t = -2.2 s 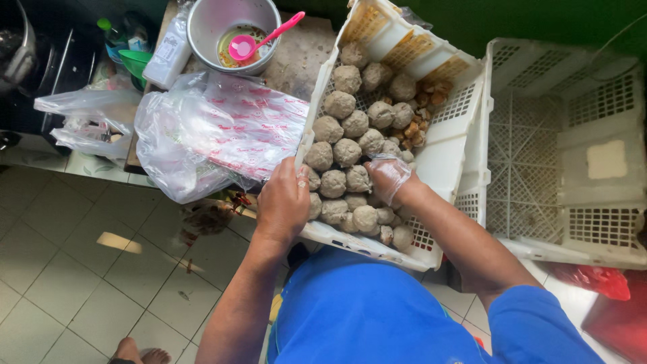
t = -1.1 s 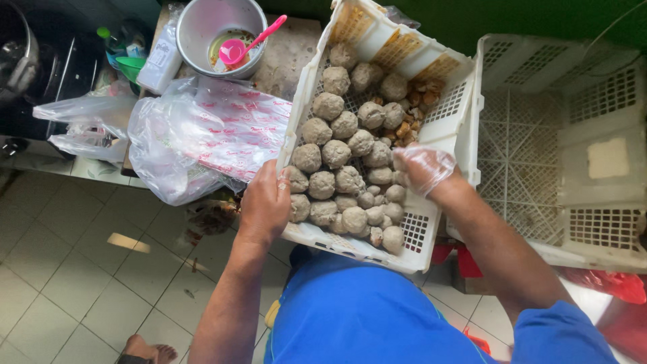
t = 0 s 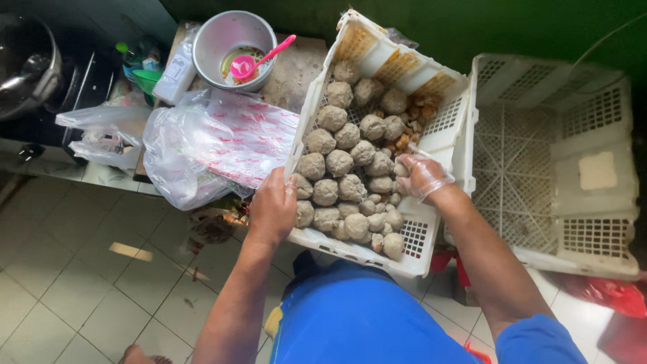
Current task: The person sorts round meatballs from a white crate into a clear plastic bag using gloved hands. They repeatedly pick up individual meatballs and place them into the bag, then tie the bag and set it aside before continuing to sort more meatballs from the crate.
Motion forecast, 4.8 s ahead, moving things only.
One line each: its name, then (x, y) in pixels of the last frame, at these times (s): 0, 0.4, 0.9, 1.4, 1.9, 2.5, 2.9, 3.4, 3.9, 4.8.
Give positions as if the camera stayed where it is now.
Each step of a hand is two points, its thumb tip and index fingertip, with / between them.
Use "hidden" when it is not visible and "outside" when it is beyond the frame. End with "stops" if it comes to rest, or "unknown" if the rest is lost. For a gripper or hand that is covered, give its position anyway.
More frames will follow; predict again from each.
white plastic crate of meatballs: (377, 145) (352, 149) (335, 140) (358, 143) (376, 140) (384, 135) (378, 133) (376, 135) stops
left hand: (293, 177)/(288, 173) (277, 181)/(271, 160) (273, 179)/(264, 151) (280, 174)/(274, 148) (290, 167)/(283, 147) (295, 158)/(286, 145) (294, 159)/(288, 148) stops
right hand: (400, 180)/(400, 160) (389, 186)/(389, 183) (374, 201)/(366, 190) (383, 199)/(378, 194) (404, 117)/(404, 109) (385, 109)/(377, 103) (395, 100)/(399, 91) (387, 133)/(395, 106) (377, 102)/(387, 79) (379, 116)/(388, 107)

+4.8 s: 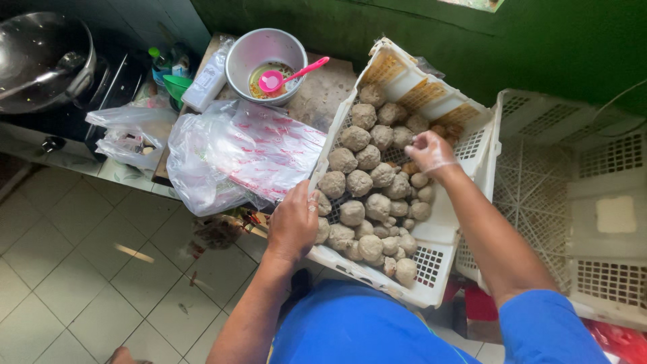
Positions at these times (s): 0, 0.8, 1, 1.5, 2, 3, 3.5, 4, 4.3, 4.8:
white plastic crate of meatballs: (399, 174) (396, 171) (395, 171) (389, 172) (376, 171) (374, 164) (401, 167) (411, 167) (407, 172) (397, 175)
left hand: (315, 192)/(310, 183) (315, 195)/(311, 187) (314, 193)/(310, 186) (312, 194)/(309, 185) (304, 195)/(304, 183) (299, 194)/(297, 168) (311, 189)/(311, 175) (321, 186)/(321, 176) (318, 185)/(318, 177) (315, 182)/(315, 175)
right hand: (402, 150)/(411, 141) (352, 227)/(348, 208) (350, 220)/(343, 211) (340, 221)/(340, 213) (336, 199)/(342, 170) (414, 212)/(413, 206) (419, 217)/(414, 212) (405, 170)/(390, 155) (401, 169)/(388, 161) (409, 164)/(401, 159)

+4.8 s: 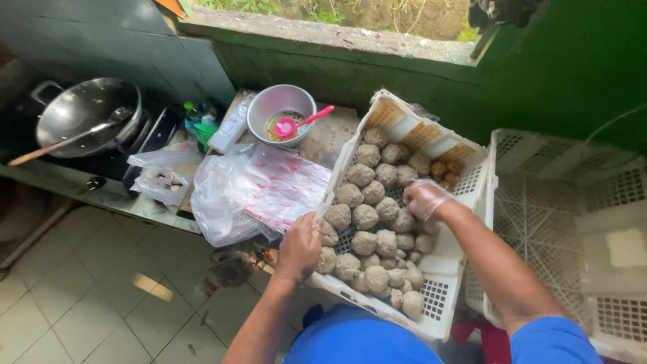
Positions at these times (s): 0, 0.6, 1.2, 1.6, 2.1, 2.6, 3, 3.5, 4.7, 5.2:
white plastic crate of meatballs: (397, 214) (397, 211) (400, 205) (402, 206) (397, 206) (399, 209) (400, 210) (391, 202) (367, 187) (361, 194)
round metal bowl: (281, 115) (281, 115) (281, 115) (281, 115) (281, 115) (281, 115) (281, 115) (281, 115) (314, 128) (317, 131)
pink plastic ladle: (298, 123) (298, 123) (298, 123) (298, 123) (298, 123) (298, 123) (298, 123) (298, 123) (332, 131) (326, 138)
left hand: (319, 221)/(319, 215) (318, 226)/(319, 221) (320, 227)/(321, 222) (321, 227)/(322, 222) (320, 228)/(319, 223) (319, 228)/(319, 223) (324, 226)/(324, 222) (325, 217)/(323, 210) (314, 216)/(312, 202) (315, 219)/(314, 205)
right hand: (412, 205)/(405, 200) (429, 230)/(429, 232) (367, 261)/(370, 236) (364, 250)/(361, 236) (374, 259)/(387, 233) (367, 259)/(370, 228) (383, 264)/(382, 239) (379, 201)/(380, 197) (295, 134)/(296, 126) (311, 134)/(308, 127)

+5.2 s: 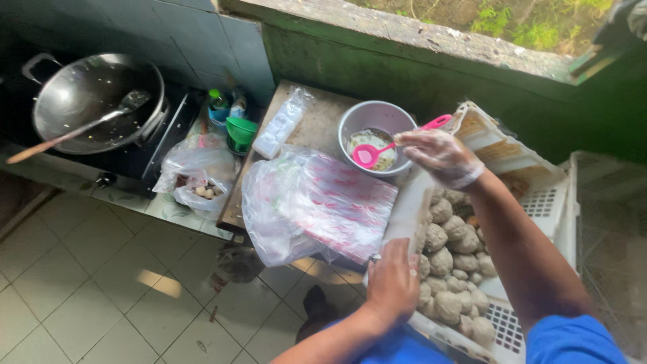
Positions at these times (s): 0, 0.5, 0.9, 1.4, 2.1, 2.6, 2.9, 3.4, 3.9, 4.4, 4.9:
white plastic crate of meatballs: (477, 238) (518, 248) (530, 245) (507, 244) (492, 238) (511, 244) (522, 244) (523, 244) (524, 242) (520, 242) (501, 238)
left hand: (416, 260)/(407, 240) (431, 262)/(422, 244) (438, 262)/(432, 245) (426, 256)/(417, 239) (423, 254)/(412, 236) (429, 255)/(421, 240) (435, 256)/(427, 242) (434, 255)/(426, 241) (438, 258)/(428, 246) (435, 258)/(423, 244) (426, 251)/(415, 235)
right hand: (406, 156)/(397, 144) (437, 233)/(443, 198) (440, 279)/(429, 244) (450, 258)/(431, 238) (380, 142)/(370, 139) (444, 221)/(443, 193) (434, 203)/(441, 171) (425, 197)/(429, 178) (447, 255)/(444, 219) (465, 320)/(445, 287) (374, 144)/(374, 144)

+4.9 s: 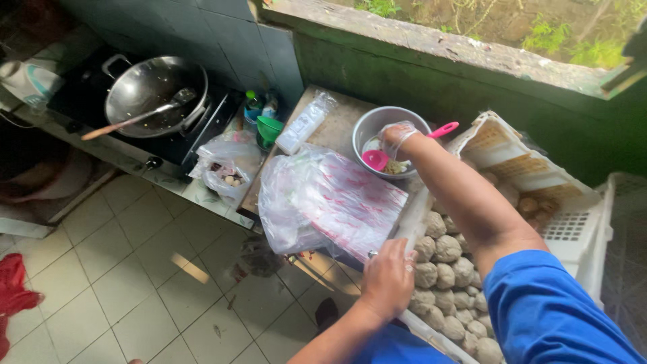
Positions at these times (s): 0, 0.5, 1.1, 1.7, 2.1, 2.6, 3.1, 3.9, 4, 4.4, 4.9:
white plastic crate of meatballs: (495, 251) (493, 253) (517, 254) (525, 258) (528, 258) (521, 258) (523, 256) (520, 252) (521, 251) (525, 251) (527, 254)
left hand: (413, 256)/(406, 239) (413, 259)/(408, 241) (421, 267)/(415, 251) (425, 264)/(419, 250) (427, 259)/(419, 245) (425, 260)/(417, 245) (426, 263)/(419, 249) (425, 266)/(421, 251) (425, 266)/(421, 251) (428, 265)/(423, 252) (430, 263)/(424, 250)
right hand: (379, 146)/(381, 146) (408, 156)/(396, 143) (439, 324)/(427, 289) (445, 318)/(424, 303) (406, 312)/(390, 299) (424, 297)/(417, 281) (412, 282)/(405, 263) (444, 314)/(445, 276) (463, 306)/(460, 273) (461, 250)/(478, 228) (457, 229)/(476, 198)

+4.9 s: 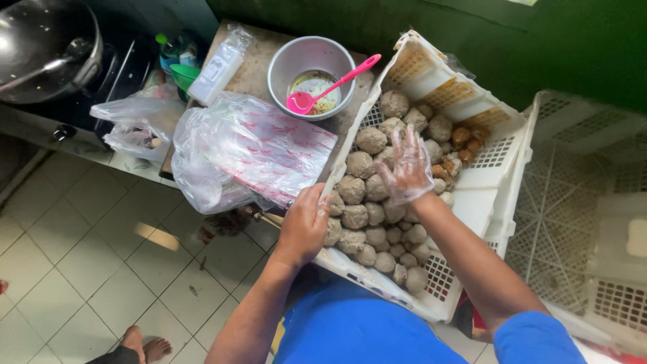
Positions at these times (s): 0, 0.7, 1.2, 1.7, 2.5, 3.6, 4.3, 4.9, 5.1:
white plastic crate of meatballs: (421, 176) (399, 170) (393, 165) (413, 179) (415, 183) (411, 187) (401, 184) stops
left hand: (328, 196)/(326, 185) (320, 189)/(318, 178) (319, 189)/(315, 176) (322, 193)/(322, 182) stops
right hand: (372, 162)/(392, 127) (297, 68)/(293, 62) (299, 69)/(290, 56) (381, 146)/(396, 112) (390, 146)/(417, 124) (395, 151)/(403, 129) (358, 198)/(375, 166) (386, 185)/(399, 165) (386, 189)/(395, 167)

